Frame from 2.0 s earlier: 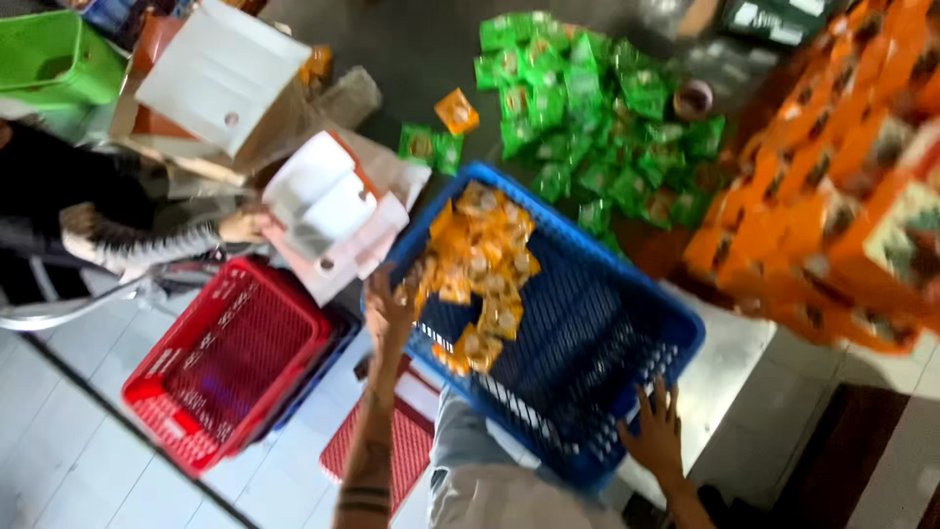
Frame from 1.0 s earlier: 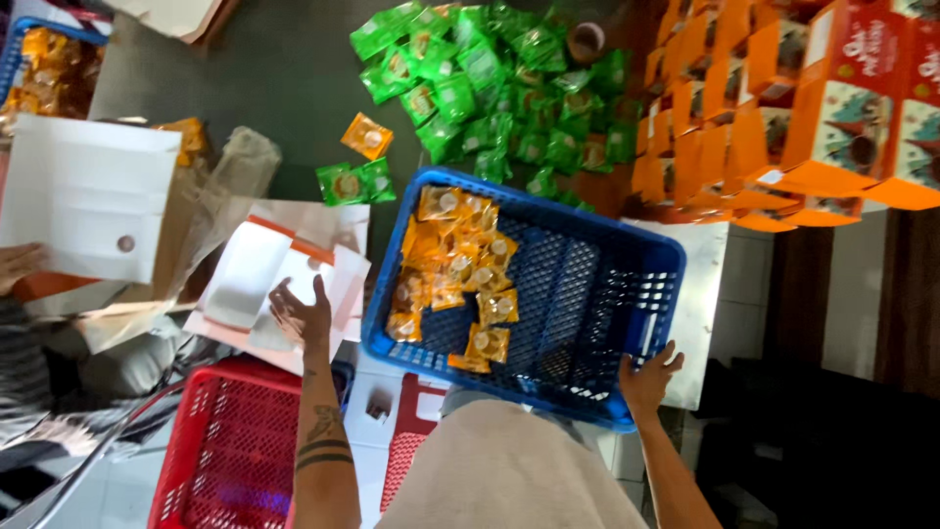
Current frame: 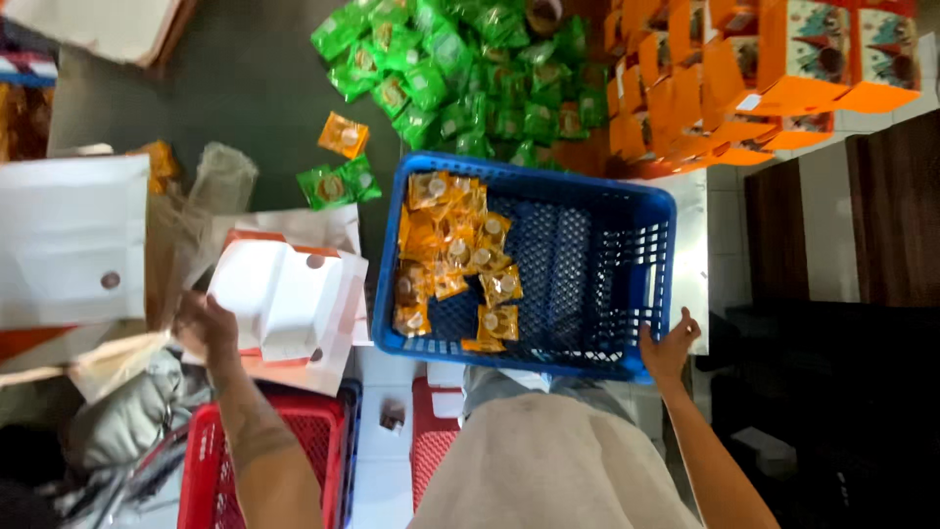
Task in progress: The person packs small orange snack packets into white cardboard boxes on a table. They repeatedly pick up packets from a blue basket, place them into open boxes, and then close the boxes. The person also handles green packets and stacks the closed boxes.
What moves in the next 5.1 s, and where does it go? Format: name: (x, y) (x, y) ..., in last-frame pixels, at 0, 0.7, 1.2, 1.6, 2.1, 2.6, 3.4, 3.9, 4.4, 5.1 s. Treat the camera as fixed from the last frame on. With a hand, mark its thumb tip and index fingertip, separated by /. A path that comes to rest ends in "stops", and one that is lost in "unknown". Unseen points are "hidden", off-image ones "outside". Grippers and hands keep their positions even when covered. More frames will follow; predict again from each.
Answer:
blue plastic basket: (526, 267) (530, 259) (489, 248) (495, 243) stops
white cardboard box with red printed outside: (279, 301) (432, 287) (440, 265) (557, 256) stops
bunch of orange snack packets: hidden hidden hidden hidden hidden (462, 312) (459, 224) (483, 204) (530, 245) (554, 265)
left hand: (203, 283)/(192, 283) (379, 279)/(357, 269) (391, 262)/(385, 275) (586, 291)/(571, 311) (500, 326)/(465, 316) (455, 335)/(452, 331) (346, 259)/(382, 264) (351, 231)/(401, 228) (457, 228)/(482, 268) (524, 261)/(492, 265)
right hand: (640, 330)/(687, 308) (645, 324)/(655, 297) (614, 300)/(642, 272) (643, 281)/(662, 260) (511, 311)/(505, 313) (456, 315)/(463, 304) (445, 207)/(473, 204) (492, 202)/(499, 201) (525, 239)/(538, 219) (550, 263)/(566, 250)

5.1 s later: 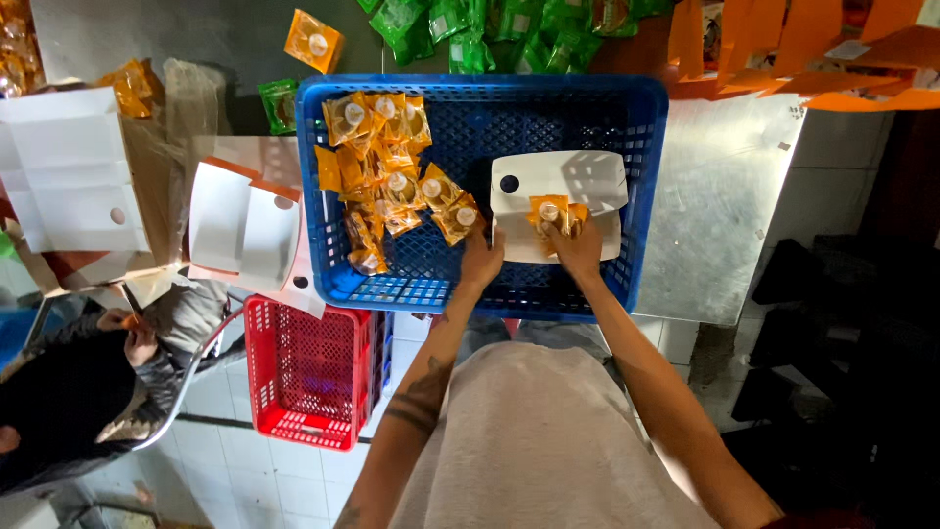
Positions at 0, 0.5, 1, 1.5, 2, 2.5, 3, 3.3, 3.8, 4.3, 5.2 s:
bunch of orange snack packets: (555, 216) (521, 238) (505, 234) stops
bunch of orange snack packets: hidden hidden hidden (349, 114) (394, 149) (449, 188) (487, 202) (507, 213) (565, 232) (542, 246) (546, 229)
left hand: (504, 224)/(477, 215) (512, 231)/(500, 231) (487, 237)/(484, 215) (344, 222)/(341, 204) (338, 212)/(340, 199) (368, 209)/(385, 228) (443, 219)/(422, 221) (478, 226)/(462, 215) (499, 266)/(490, 237) (515, 259)/(501, 224) (535, 247)/(536, 219)
right hand: (538, 225)/(566, 206) (530, 232)/(540, 225) (514, 242)/(543, 217) (313, 125)/(348, 133) (370, 158)/(396, 146) (425, 184)/(472, 175) (480, 211)/(493, 195) (513, 222)/(524, 212) (557, 221)/(574, 214) (549, 240)/(560, 225) (543, 223)/(558, 215)

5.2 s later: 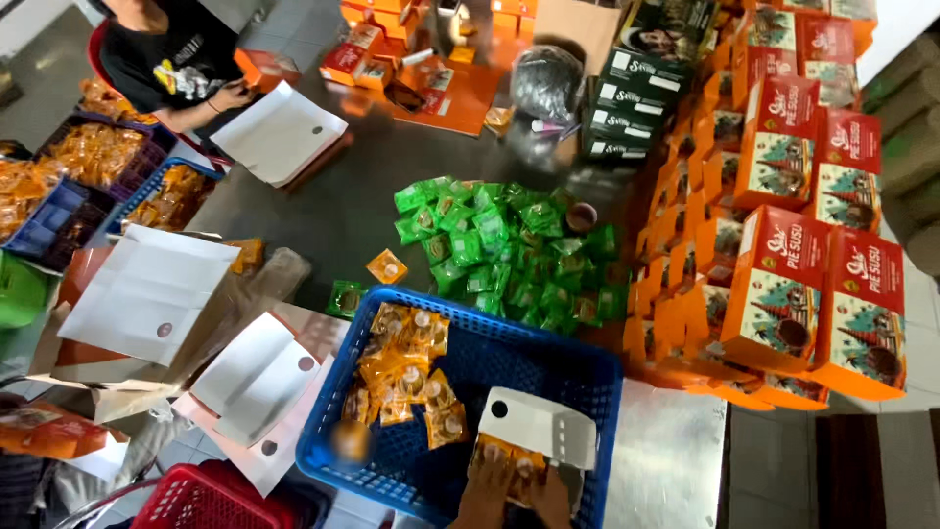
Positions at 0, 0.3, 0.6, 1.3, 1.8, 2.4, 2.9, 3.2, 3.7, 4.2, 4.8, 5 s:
bunch of orange snack packets: (526, 473) (525, 479) (525, 483) (526, 483) (522, 483) (516, 502) (506, 482) stops
bunch of orange snack packets: hidden hidden hidden hidden hidden hidden hidden hidden hidden (415, 388) (469, 417) (471, 401)
bunch of orange snack packets: hidden hidden hidden hidden hidden hidden hidden hidden hidden (389, 409) (427, 442) (423, 420)
left hand: (515, 483)/(521, 455) (503, 500)/(525, 470) (498, 504)/(516, 467) (504, 496)/(527, 469) (501, 492)/(520, 461) (502, 503)/(507, 471) (408, 455)/(410, 435) (356, 415)/(357, 402) (367, 429)/(360, 388) (391, 430)/(395, 388) (418, 452)/(418, 420) (387, 423)/(417, 421)
right hand: (524, 466)/(537, 465) (533, 476)/(541, 489) (539, 476)/(534, 486) (533, 490)/(537, 492) (530, 488)/(550, 479) (508, 491)/(510, 487) (424, 404)/(428, 400) (365, 359)/(379, 370) (380, 398)/(393, 400) (406, 393)/(422, 387) (475, 427)/(481, 422) (470, 417)/(476, 415)

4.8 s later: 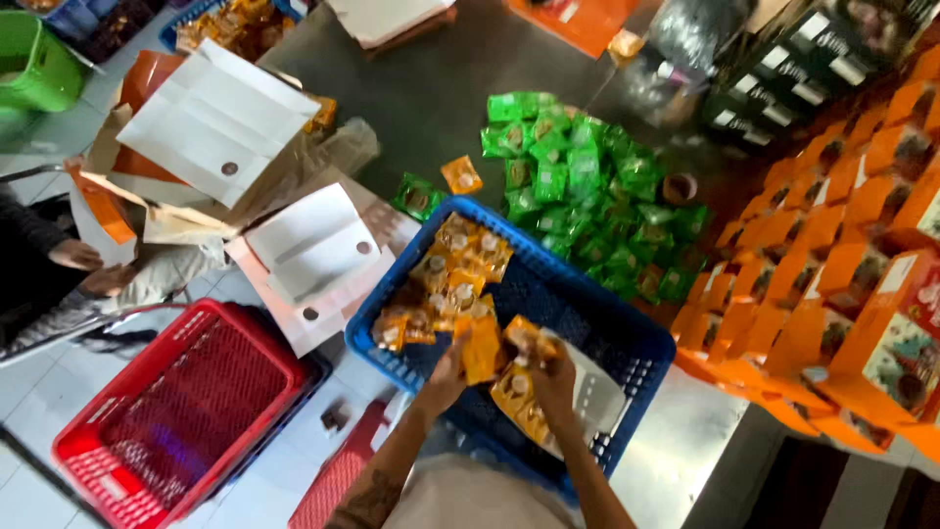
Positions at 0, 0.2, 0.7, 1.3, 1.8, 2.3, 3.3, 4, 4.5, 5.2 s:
white cardboard box with red printed outside: (566, 394) (566, 394) (566, 394) (566, 394) (566, 394) (566, 394) (561, 394) (544, 390) (539, 381) (534, 389)
bunch of orange snack packets: (526, 339) (545, 330) (485, 317) (508, 319) (554, 359) (566, 431) (572, 424) hidden hidden hidden
bunch of orange snack packets: (480, 350) (488, 331) (456, 295) (474, 295) (505, 325) (537, 388) (532, 393) hidden hidden hidden
left hand: (470, 355)/(475, 327) (453, 322)/(478, 328) (480, 319)/(469, 293) (489, 301)/(488, 294) (509, 284)/(511, 310) (553, 389)/(538, 376) (548, 349)/(557, 322) (501, 389)/(519, 368) (521, 363)/(551, 356) (543, 411)/(548, 360)
right hand: (532, 352)/(539, 349) (544, 345)/(551, 346) (471, 332)/(489, 295) (505, 316)/(529, 326) (561, 360)/(556, 357) (564, 424)/(570, 431) (598, 416)/(633, 376) (600, 414)/(594, 391) (579, 406)/(582, 372) (541, 423)/(575, 374)

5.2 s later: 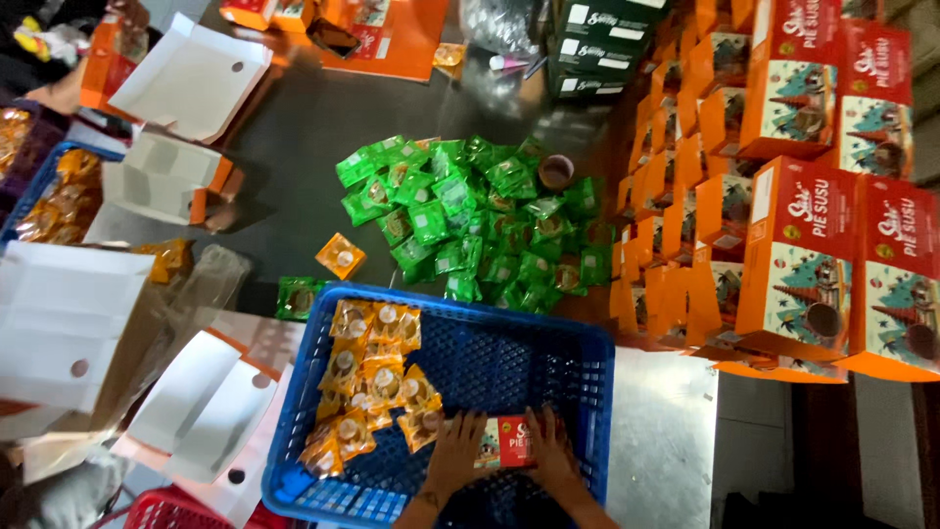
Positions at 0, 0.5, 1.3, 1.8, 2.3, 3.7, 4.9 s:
white cardboard box with red printed outside: (499, 442) (512, 458) (664, 374) stops
white cardboard box with red printed outside: (201, 400) (201, 400) (201, 400) (201, 400) (224, 399) (493, 410) (493, 410)
left hand: (507, 472)/(490, 415) (487, 492)/(495, 437) (394, 523)/(372, 477) (319, 445)/(287, 422) (198, 351)/(180, 323) (357, 473)/(326, 451) (309, 442)/(319, 423)
right hand: (517, 479)/(527, 411) (507, 476)/(497, 434) (638, 383)/(652, 352) (455, 463)/(461, 431) (407, 437)/(418, 423) (363, 382)/(383, 363) (332, 365)/(354, 381)

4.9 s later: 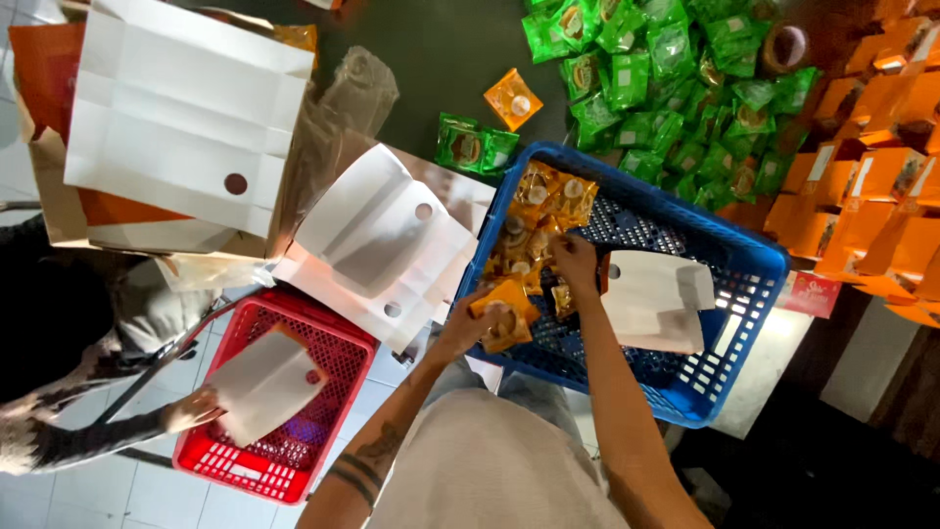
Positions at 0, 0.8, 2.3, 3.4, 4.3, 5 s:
bunch of orange snack packets: (504, 314) (507, 302) (674, 336) (640, 339) stops
bunch of orange snack packets: hidden hidden hidden (518, 297) (573, 282) (504, 295)
left hand: (512, 312)/(503, 290) (510, 283)/(520, 287) (637, 332)/(597, 320) (508, 286)/(505, 298) (567, 242)/(559, 283) (512, 288)/(511, 276)
right hand: (539, 241)/(548, 258) (601, 264)/(601, 284) (667, 342)/(668, 332) (508, 304)/(534, 289) (583, 307)/(598, 279) (555, 277)/(566, 257)

